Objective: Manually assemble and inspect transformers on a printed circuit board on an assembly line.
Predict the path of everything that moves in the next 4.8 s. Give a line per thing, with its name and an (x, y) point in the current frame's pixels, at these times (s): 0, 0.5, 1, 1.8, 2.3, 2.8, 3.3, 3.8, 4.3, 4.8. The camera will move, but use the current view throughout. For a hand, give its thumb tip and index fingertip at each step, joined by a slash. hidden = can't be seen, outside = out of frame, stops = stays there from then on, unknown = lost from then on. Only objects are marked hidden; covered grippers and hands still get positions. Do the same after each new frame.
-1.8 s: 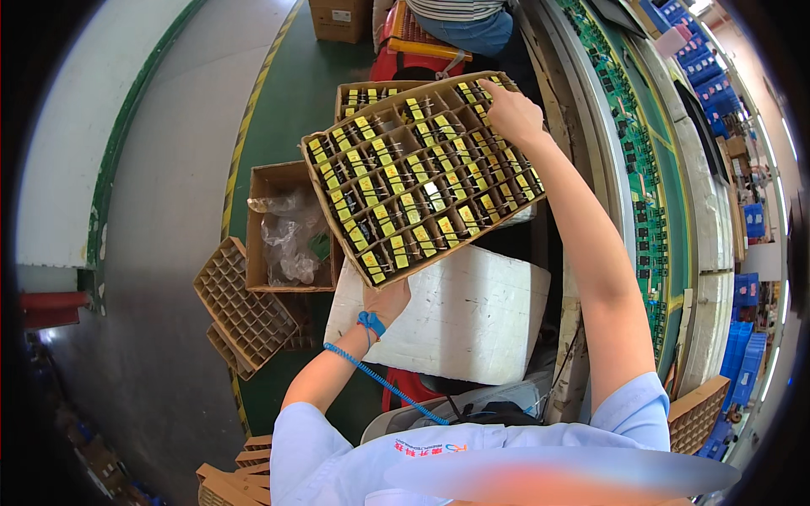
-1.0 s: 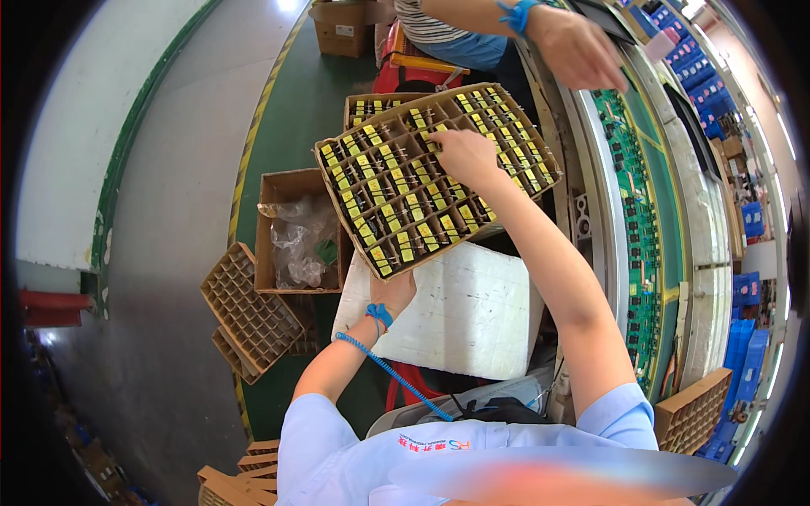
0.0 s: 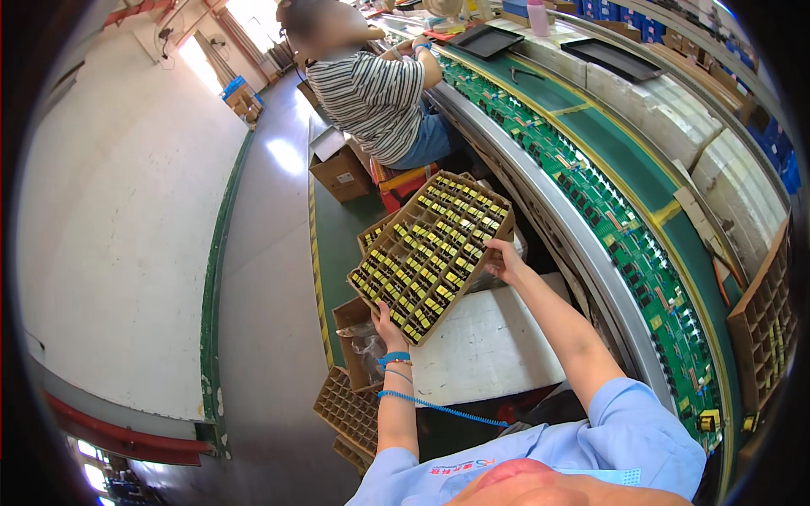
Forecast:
cardboard divider tray full of yellow transformers: (433, 256) (463, 321) (482, 345) (545, 372) stops
green printed circuit board: hidden hidden hidden (704, 366) (704, 366) (704, 366) (703, 371) (705, 387) (704, 397) (704, 397)
left hand: (378, 301)/(374, 302) (392, 366)/(382, 358) (411, 371)/(401, 360) (533, 297)/(537, 271) (669, 337)/(686, 312) (657, 335)/(679, 310) (669, 388)/(689, 340) (672, 423)/(690, 372) (722, 370)/(740, 360) (771, 369)/(771, 361)
right hand: (484, 241)/(484, 246) (526, 340)/(521, 332) (538, 375)/(540, 376) (644, 454)/(652, 439) outside (684, 505)/(694, 502) unknown

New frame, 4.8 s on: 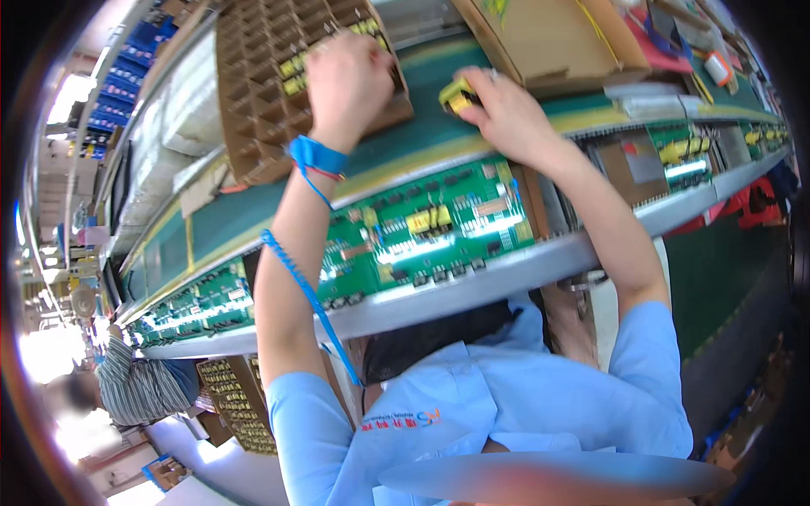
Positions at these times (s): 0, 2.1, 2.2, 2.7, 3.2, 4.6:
yellow transformer with black leads: (461, 97) (468, 210) (466, 211) (471, 209) (467, 207) (473, 218)
yellow transformer with black leads: (377, 61) (305, 179) (312, 185) (326, 210) (439, 269) (439, 265)
left hand: (376, 54)/(366, 54) (308, 192)/(293, 152) (315, 200)/(298, 160) (325, 230)/(305, 188) (430, 289)/(431, 244) (431, 285)/(429, 242)
right hand: (462, 108)/(459, 78) (488, 204)/(471, 198) (487, 212)/(459, 196) (489, 216)/(456, 195) (490, 208)/(451, 193) (501, 216)/(471, 201)

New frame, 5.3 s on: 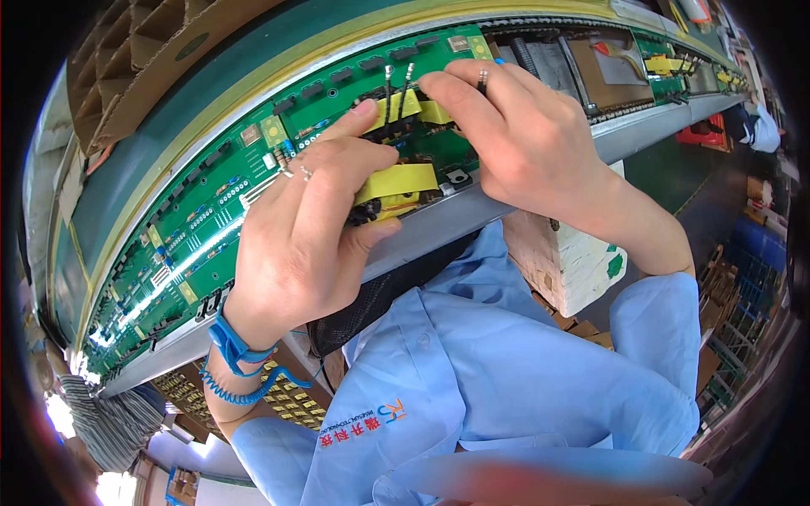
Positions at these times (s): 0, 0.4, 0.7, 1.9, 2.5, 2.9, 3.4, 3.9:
yellow transformer with black leads: (438, 111) (427, 109) (441, 108) (481, 105) (474, 99) (494, 91) (484, 81) (453, 82)
yellow transformer with black leads: (395, 190) (389, 194) (405, 184) (424, 164) (434, 170) (477, 153) (463, 160) (398, 112)
left hand: (376, 222)/(382, 153) (373, 229)/(381, 162) (386, 219)/(396, 151) (398, 197)/(405, 164) (401, 205)/(418, 163) (434, 198)/(465, 119) (426, 190)/(465, 128) (382, 157)/(389, 76)
right hand: (457, 115)/(459, 99) (452, 120)/(446, 99) (469, 115)/(459, 91) (480, 121)/(467, 93) (478, 117)/(465, 84) (504, 117)/(490, 64) (503, 97)/(504, 82) (471, 107)/(466, 67)

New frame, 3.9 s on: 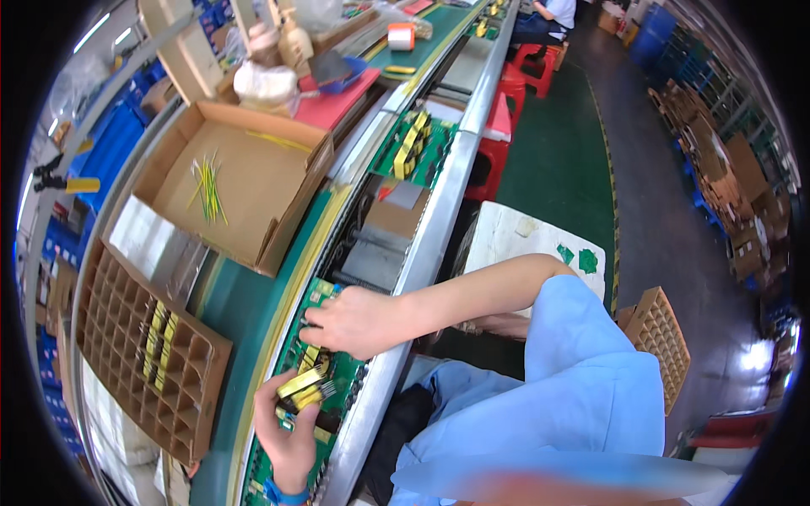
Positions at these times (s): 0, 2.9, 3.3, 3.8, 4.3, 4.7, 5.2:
yellow transformer with black leads: (313, 354) (327, 324) stops
left hand: (312, 409)/(284, 381) (310, 404)/(299, 371) (317, 400)/(301, 370) (320, 398)/(299, 358) (320, 403)/(295, 375) stops

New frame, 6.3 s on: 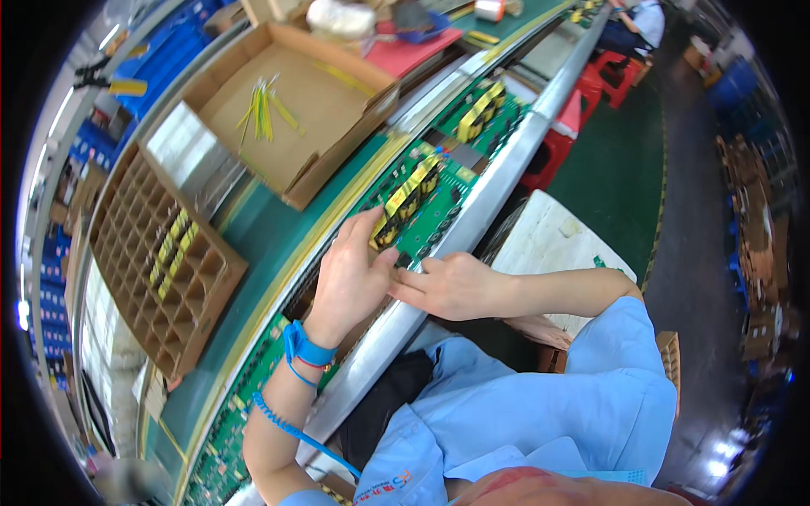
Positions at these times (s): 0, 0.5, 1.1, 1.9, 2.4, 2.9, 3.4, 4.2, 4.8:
green printed circuit board: (415, 206) (443, 177) (498, 103) (475, 106) (454, 108) stops
yellow transformer with black leads: hidden hidden hidden hidden hidden (165, 272) (154, 306) (290, 328) (296, 330)
yellow transformer with black leads: hidden hidden hidden hidden hidden (180, 257) hidden hidden (266, 237)
left hand: (390, 256)/(379, 212) (395, 298)/(380, 250) outside outside (179, 403)/(169, 391) (166, 270)/(162, 273) (144, 294)/(136, 290) (298, 342)/(275, 311) (302, 345)/(280, 312)
right hand: (421, 296)/(390, 281) (440, 259)/(413, 242) (503, 162)/(482, 145) (420, 94)/(396, 83) (194, 191)/(183, 189) (181, 255)/(182, 232) (150, 201)/(165, 195) (267, 244)/(258, 232) (275, 230)/(263, 222)

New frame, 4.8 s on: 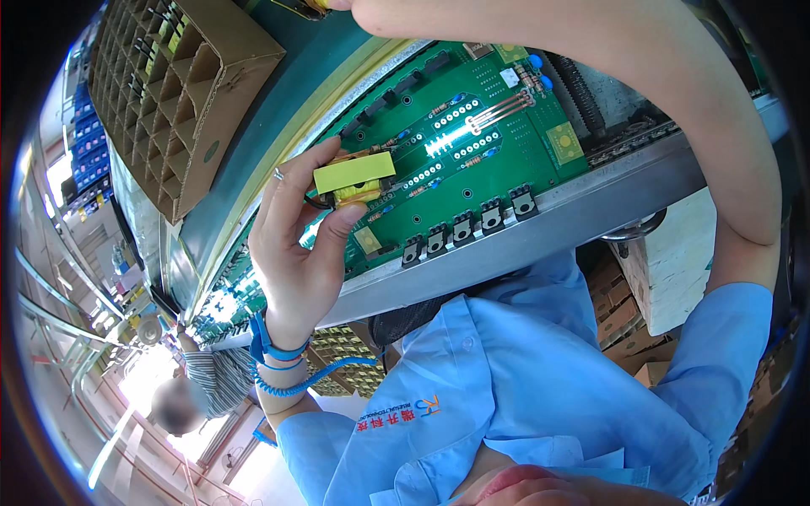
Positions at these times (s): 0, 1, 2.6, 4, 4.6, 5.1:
yellow transformer with black leads: (354, 178) (411, 154) (446, 136) (461, 139) (455, 142) (455, 142)
yellow transformer with black leads: (316, 5) hidden (519, 80) (516, 111) (532, 103) (532, 103)
left hand: (359, 204)/(330, 143) (386, 187)/(399, 124) (458, 168)/(440, 49) (468, 170)/(455, 46) (355, 114)/(321, 39) (189, 22)/(187, 21)
right hand: outside outside (571, 93)/(490, 54) (562, 112)/(497, 81) unknown

